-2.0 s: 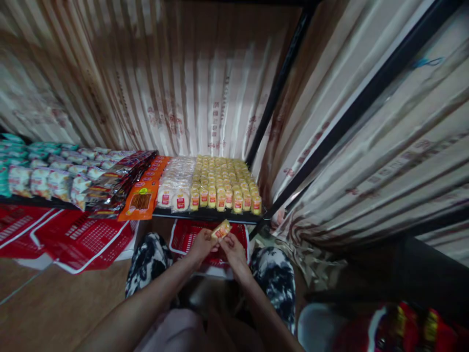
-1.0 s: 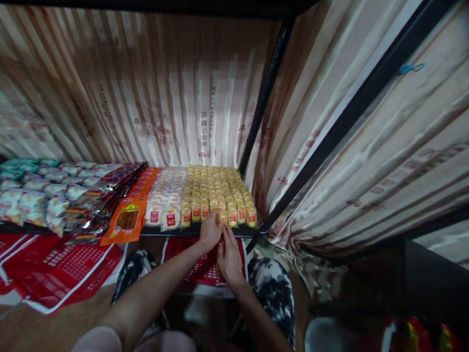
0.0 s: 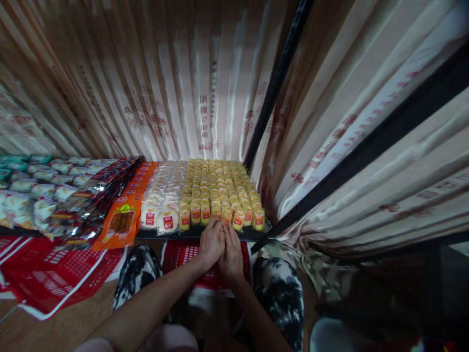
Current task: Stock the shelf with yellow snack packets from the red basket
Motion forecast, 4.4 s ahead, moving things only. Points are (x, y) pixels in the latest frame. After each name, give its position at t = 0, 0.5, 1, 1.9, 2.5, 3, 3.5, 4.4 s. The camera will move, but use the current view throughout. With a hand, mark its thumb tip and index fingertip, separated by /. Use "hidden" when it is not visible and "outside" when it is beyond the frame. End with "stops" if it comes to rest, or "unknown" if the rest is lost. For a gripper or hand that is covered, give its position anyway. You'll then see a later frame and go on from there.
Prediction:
left hand: (221, 230)/(228, 220) (221, 235)/(226, 224) (225, 240)/(223, 223) (220, 251)/(228, 238) (206, 272)/(212, 274) unknown
right hand: (223, 244)/(224, 226) (229, 243)/(230, 226) (239, 232)/(239, 216) (240, 247)/(234, 235) (213, 255)/(214, 256) unknown

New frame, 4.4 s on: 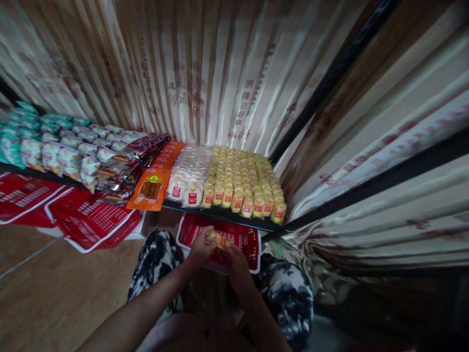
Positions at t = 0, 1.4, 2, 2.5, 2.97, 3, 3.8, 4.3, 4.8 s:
yellow snack packet with red label: (218, 240) (228, 204) stops
left hand: (214, 240)/(215, 227) (224, 206)/(225, 198) (224, 207)/(226, 199) (224, 208)/(227, 207) stops
right hand: (226, 245)/(223, 243) (231, 219)/(234, 216) (238, 220)/(237, 213) (239, 215)/(238, 203) (246, 221)/(243, 209) (248, 222)/(245, 210) (247, 219)/(245, 207) (241, 206)/(243, 204) (245, 210)/(243, 204)

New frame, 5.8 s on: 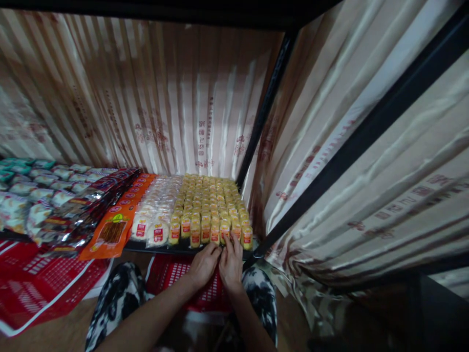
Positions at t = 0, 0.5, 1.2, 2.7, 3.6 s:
left hand: (217, 257)/(222, 254) (223, 255)/(230, 248) (227, 254)/(234, 245) (240, 257)/(245, 253) (242, 256)/(249, 243)
right hand: (227, 250)/(224, 235) (236, 248)/(246, 234) (239, 242)/(246, 229) (251, 221)/(251, 217) (248, 208)/(244, 209)

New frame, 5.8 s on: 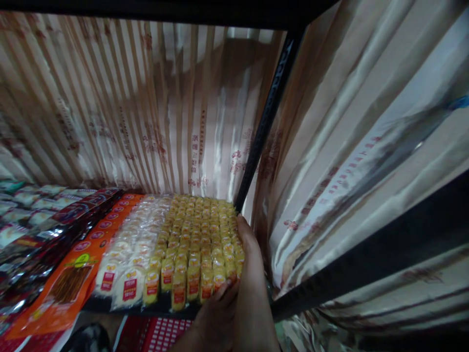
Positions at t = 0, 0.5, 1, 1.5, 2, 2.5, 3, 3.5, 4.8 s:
left hand: (237, 317)/(251, 307) (241, 325)/(252, 304) (240, 330)/(251, 304) (243, 330)/(253, 307) (232, 324)/(236, 301) (230, 331)/(236, 307) (221, 331)/(227, 307) (223, 324)/(227, 305) (218, 338)/(223, 312)

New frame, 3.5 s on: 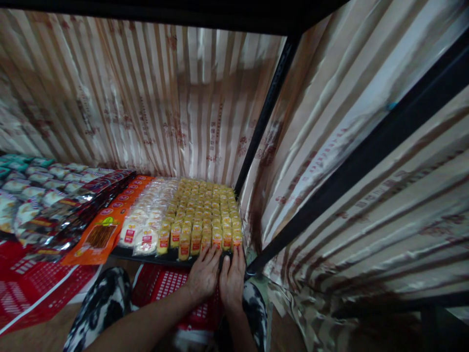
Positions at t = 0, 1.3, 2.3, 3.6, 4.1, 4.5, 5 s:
left hand: (219, 270)/(223, 260) (214, 277)/(220, 262) (205, 270)/(210, 253) (207, 271)/(210, 257) (201, 272)/(202, 254) (200, 267)/(201, 248) (200, 264)/(198, 244)
right hand: (227, 259)/(234, 246) (226, 260)/(233, 246) (205, 267)/(207, 251) (211, 260)/(214, 244) stops

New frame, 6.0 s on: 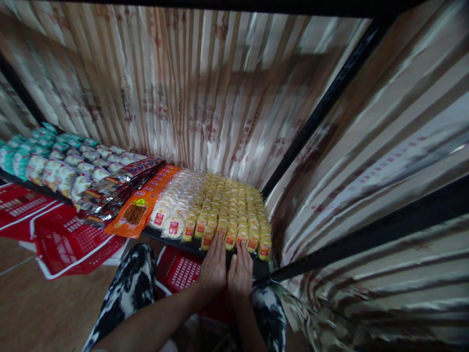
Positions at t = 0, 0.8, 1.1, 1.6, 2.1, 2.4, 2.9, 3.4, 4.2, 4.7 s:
left hand: (226, 260)/(225, 242) (204, 264)/(210, 241) (204, 262)/(212, 241) (206, 261)/(212, 240) (207, 260)/(213, 240) (206, 260)/(214, 239) (188, 250)/(191, 230) (181, 246)/(187, 229) (189, 234)/(183, 220) (190, 239)/(186, 225)

